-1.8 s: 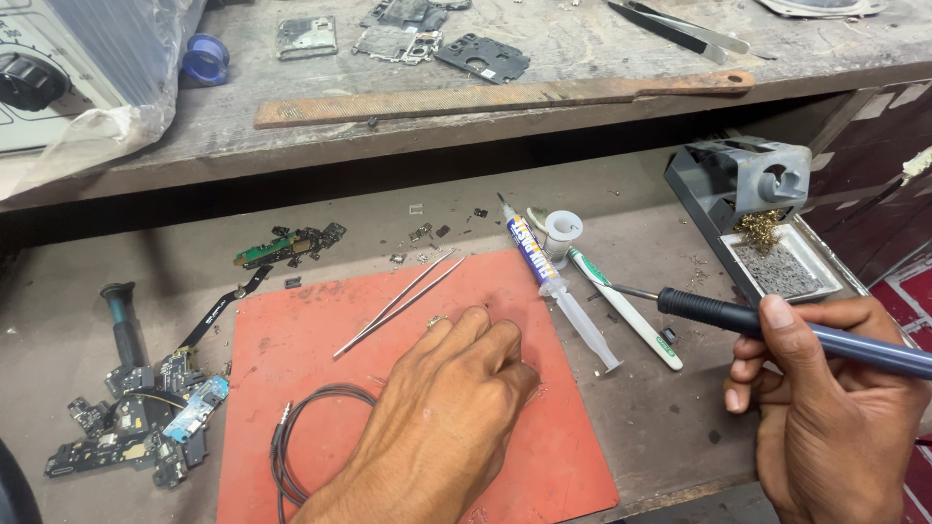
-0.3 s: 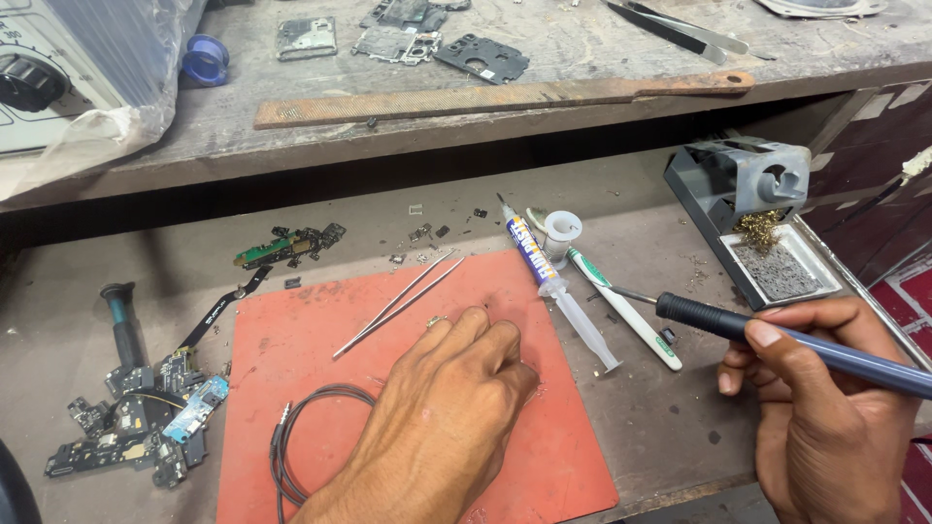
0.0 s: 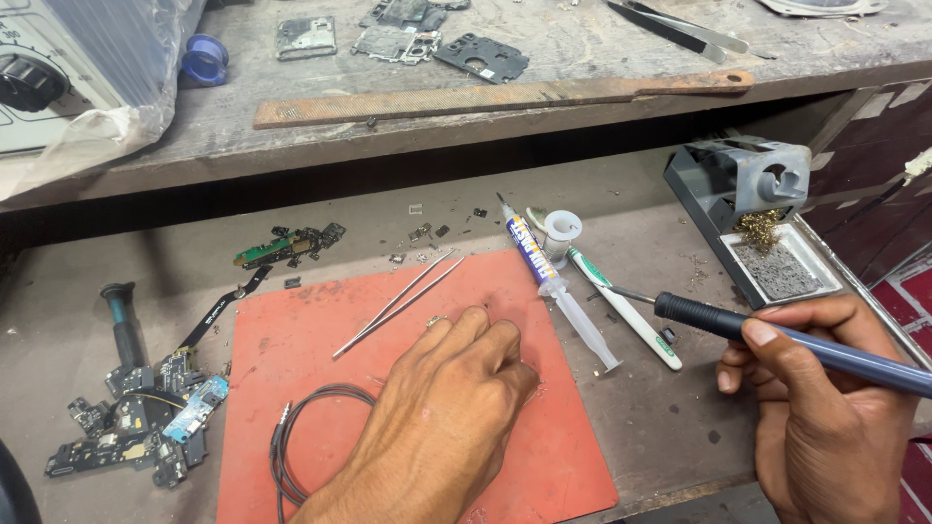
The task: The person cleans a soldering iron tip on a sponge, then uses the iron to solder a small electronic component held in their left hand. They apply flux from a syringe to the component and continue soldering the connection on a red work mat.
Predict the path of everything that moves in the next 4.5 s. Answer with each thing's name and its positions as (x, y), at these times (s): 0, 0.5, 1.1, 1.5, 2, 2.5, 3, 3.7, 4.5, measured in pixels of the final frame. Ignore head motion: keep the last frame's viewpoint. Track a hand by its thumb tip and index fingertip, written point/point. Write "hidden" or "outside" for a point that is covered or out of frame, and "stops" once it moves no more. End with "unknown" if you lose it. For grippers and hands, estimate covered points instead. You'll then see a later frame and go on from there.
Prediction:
blue soldering iron with black grip: (778, 338) (778, 339) (777, 338) (773, 341) (769, 342) (767, 342) (765, 341) (776, 337) (762, 362)
right hand: (762, 323)/(769, 320) (761, 323)/(770, 319) (760, 325)/(768, 322) (752, 325)/(761, 322) (745, 328)/(756, 324) (738, 328)/(748, 324) (733, 326)/(742, 324) (794, 311)/(778, 328) (756, 335)/(748, 345)

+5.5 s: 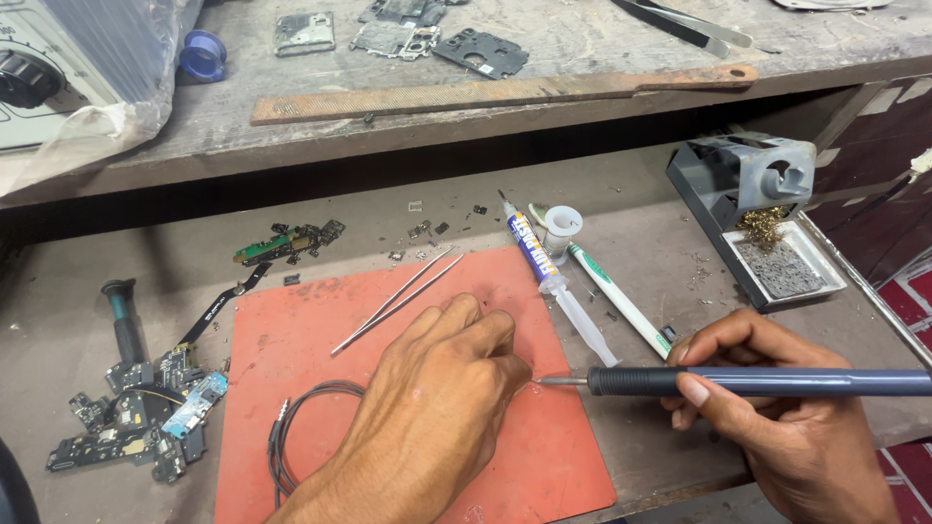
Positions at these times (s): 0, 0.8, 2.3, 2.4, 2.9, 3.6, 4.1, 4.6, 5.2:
blue soldering iron with black grip: (735, 381) (735, 383) (736, 356) (737, 356) (737, 356) (740, 355) stops
left hand: (501, 387)/(520, 381) (499, 392)/(521, 382) (490, 399)/(519, 375) (491, 398)/(520, 375) (492, 397)/(518, 378) (498, 393)/(516, 377) (509, 399)/(520, 386) (544, 418)/(534, 397) (512, 379)/(506, 367)
right hand: (689, 382)/(693, 363) (688, 390)/(690, 364) (711, 345)/(690, 351) (709, 345)/(690, 351) (701, 351)/(693, 351) (705, 348)/(694, 351) (709, 328)/(686, 347) (712, 334)/(691, 348) (717, 333)/(692, 347)

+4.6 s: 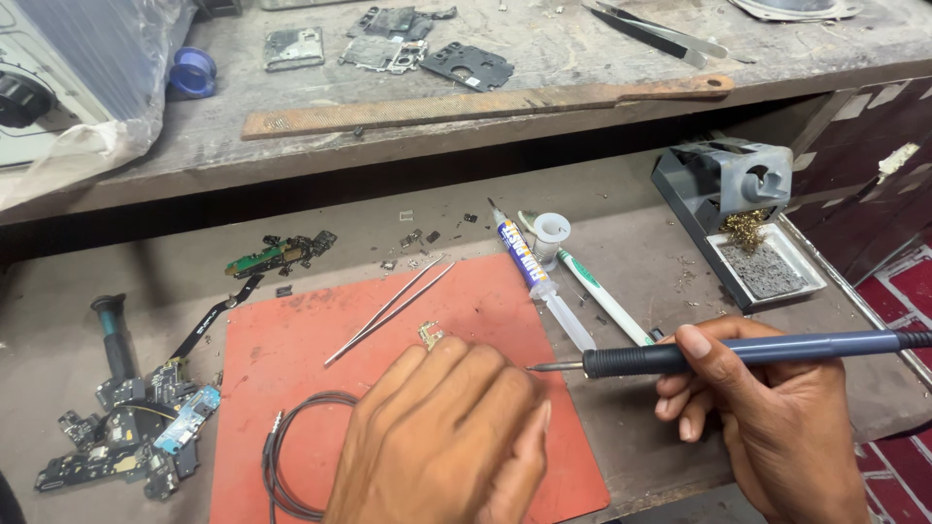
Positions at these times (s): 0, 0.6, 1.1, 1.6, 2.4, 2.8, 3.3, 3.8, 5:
left hand: (529, 425)/(519, 404) (499, 386)/(493, 375) (500, 378)/(475, 376) (466, 349)/(455, 347) (490, 399)/(467, 383) (485, 430)/(476, 403) (499, 467)/(499, 437) (505, 473)/(510, 439) (488, 422)/(489, 380)

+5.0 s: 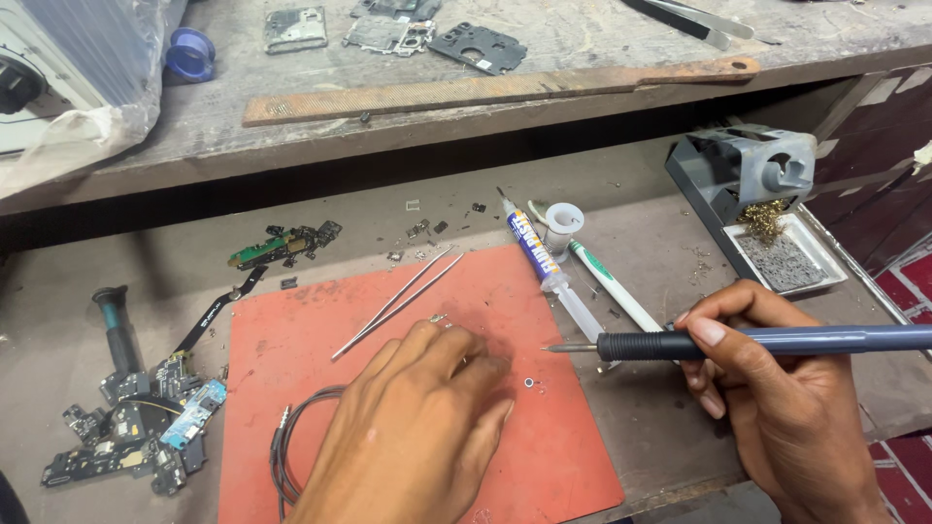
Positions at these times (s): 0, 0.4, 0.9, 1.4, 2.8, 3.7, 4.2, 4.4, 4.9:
blue soldering iron with black grip: (746, 344) (746, 342) (745, 347) (743, 351) (688, 337) (669, 309) (662, 297) stops
left hand: (499, 417)/(501, 374) (506, 407)/(508, 374) (523, 404)/(523, 385) (517, 402)/(521, 385) (420, 386)/(414, 375) (423, 386)/(411, 371) (418, 384)/(415, 370) stops
right hand: (707, 322)/(690, 327) (707, 321)/(688, 324) (707, 328)/(691, 339) (703, 336)/(694, 347) (647, 321)/(632, 327) (596, 310)/(599, 303) (591, 295)/(594, 297) (599, 296)/(593, 301) (605, 295)/(600, 306)

